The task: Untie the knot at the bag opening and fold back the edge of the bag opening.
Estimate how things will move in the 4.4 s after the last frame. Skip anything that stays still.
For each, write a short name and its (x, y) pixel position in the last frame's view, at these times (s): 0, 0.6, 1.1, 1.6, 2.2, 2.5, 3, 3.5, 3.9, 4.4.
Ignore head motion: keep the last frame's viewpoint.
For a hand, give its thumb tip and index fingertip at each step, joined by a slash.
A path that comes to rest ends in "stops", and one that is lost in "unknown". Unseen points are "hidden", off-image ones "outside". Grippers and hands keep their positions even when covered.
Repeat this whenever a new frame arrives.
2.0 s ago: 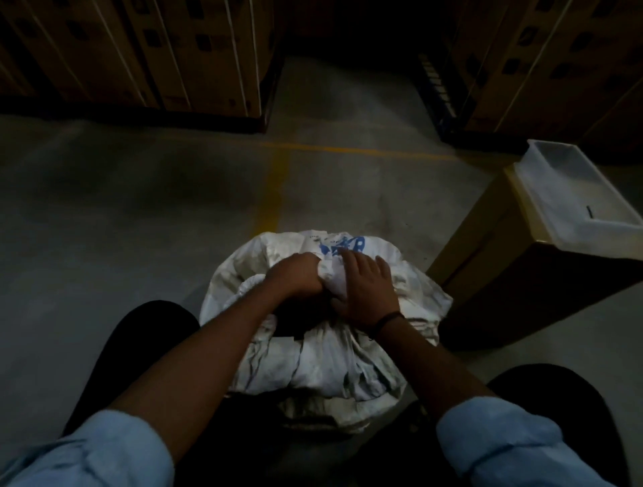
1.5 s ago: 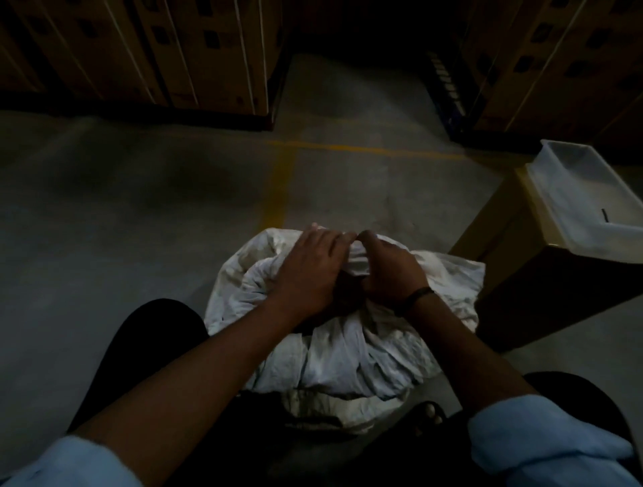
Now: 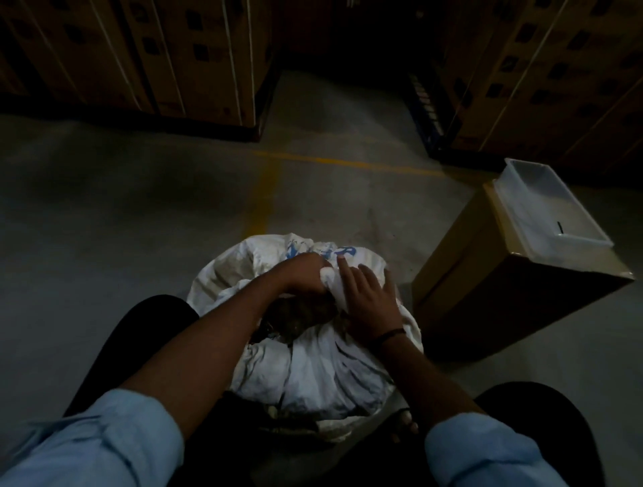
white woven sack: (306, 336) (306, 340) (307, 344) (308, 332) (320, 338) (312, 330) (323, 335) (309, 323) (306, 328) (306, 331)
left hand: (332, 287)/(327, 278) (366, 293)/(369, 258) (340, 272)/(339, 260) (349, 281)/(376, 253) (353, 280)/(353, 272) (368, 287)/(385, 260) (367, 265)/(371, 261) (366, 306)/(355, 276) (372, 360)/(368, 319) (360, 345)/(349, 313)
right hand: (340, 312)/(345, 256) (362, 289)/(365, 268) (341, 315)/(356, 266) (365, 296)/(374, 256) (361, 312)/(378, 262) (355, 299)/(371, 264) (357, 315)/(385, 261) (394, 279)/(393, 244) (378, 291)/(386, 232) (353, 307)/(347, 290)

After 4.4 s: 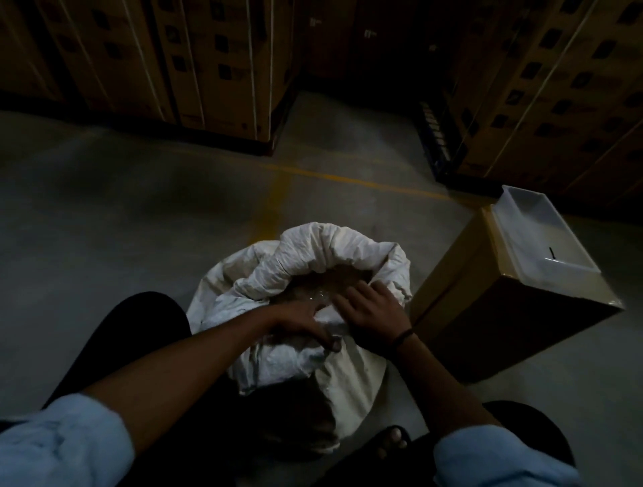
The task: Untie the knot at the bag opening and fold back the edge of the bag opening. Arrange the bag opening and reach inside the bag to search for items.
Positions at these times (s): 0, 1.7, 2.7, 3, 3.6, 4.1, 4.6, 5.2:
white woven sack: (299, 333) (313, 336) (310, 341) (308, 338) (304, 332) (300, 330) (309, 321) (301, 321)
left hand: (349, 349)/(342, 320) (312, 366)/(313, 342) (275, 305)/(228, 320) unknown
right hand: (346, 314)/(341, 297) (338, 341)/(341, 311) (305, 352)/(300, 309) unknown

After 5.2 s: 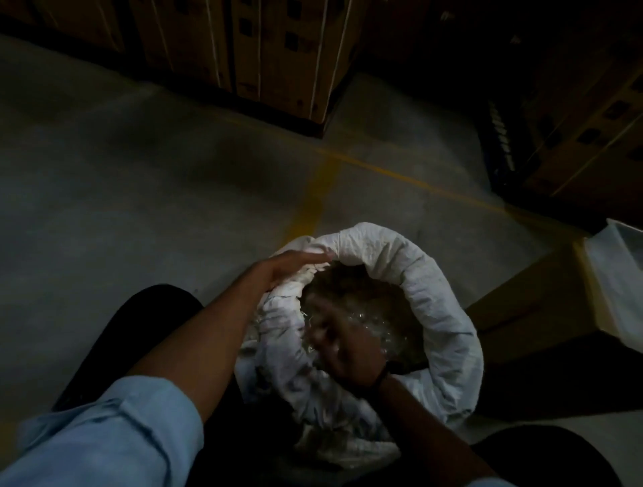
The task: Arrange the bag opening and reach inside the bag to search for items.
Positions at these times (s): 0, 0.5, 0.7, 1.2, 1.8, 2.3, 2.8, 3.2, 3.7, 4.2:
white woven sack: (360, 341) (350, 341) (352, 342) (355, 340) (352, 330) (353, 333) (352, 339) (359, 332) (342, 339) (355, 353)
left hand: (336, 256)/(332, 266) (316, 294)/(314, 285) (326, 288)/(305, 264) (331, 298)/(312, 252) (349, 264)/(343, 224) (324, 246)/(326, 233) (386, 266)/(381, 249) (395, 225)/(397, 208) (401, 399)/(373, 370) (349, 399)/(366, 362)
right hand: (306, 331)/(307, 291) (332, 268)/(338, 249) (334, 258)/(338, 251) (346, 281)/(356, 249) (364, 252)/(375, 228) (424, 290)/(436, 269) (427, 299)/(458, 274) (439, 314)/(461, 304) (415, 362)/(467, 339) (456, 375)/(465, 320)

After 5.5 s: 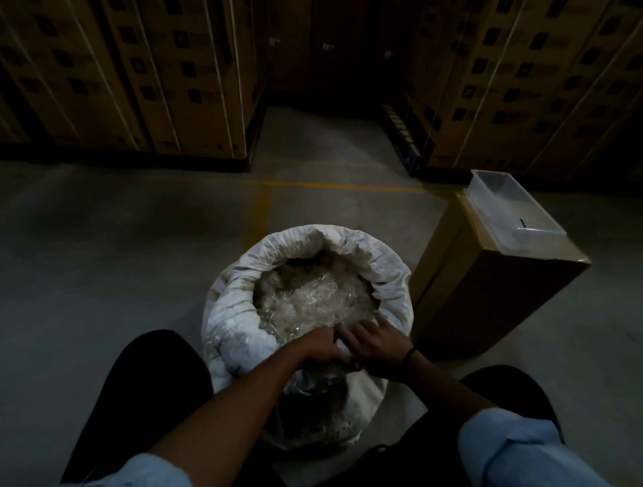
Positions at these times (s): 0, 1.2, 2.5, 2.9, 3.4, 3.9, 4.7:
left hand: (358, 368)/(351, 351) (337, 358)/(328, 350) (223, 311)/(219, 308) (236, 292)/(211, 305) (301, 350)/(292, 349) (295, 347)/(289, 339) (254, 343)/(252, 294)
right hand: (351, 347)/(343, 319) (321, 372)/(314, 314) (302, 390)/(299, 365) (294, 393)/(291, 344) (304, 389)/(305, 353) (314, 352)/(326, 357) (354, 337)/(362, 290)

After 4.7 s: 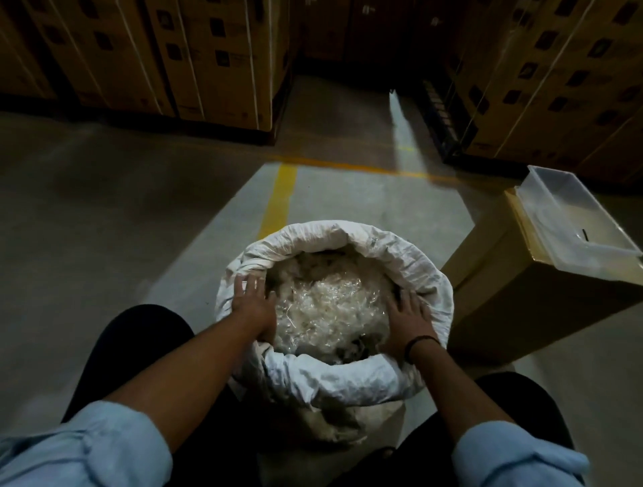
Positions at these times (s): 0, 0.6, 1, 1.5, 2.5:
left hand: (269, 338)/(270, 284) (308, 304)/(301, 260) (308, 284)/(298, 243) (292, 331)/(285, 330) (314, 363)/(306, 358)
right hand: (375, 342)/(388, 292) (327, 365)/(333, 334) (352, 381)/(358, 369) (378, 350)/(380, 303) (341, 362)/(351, 364)

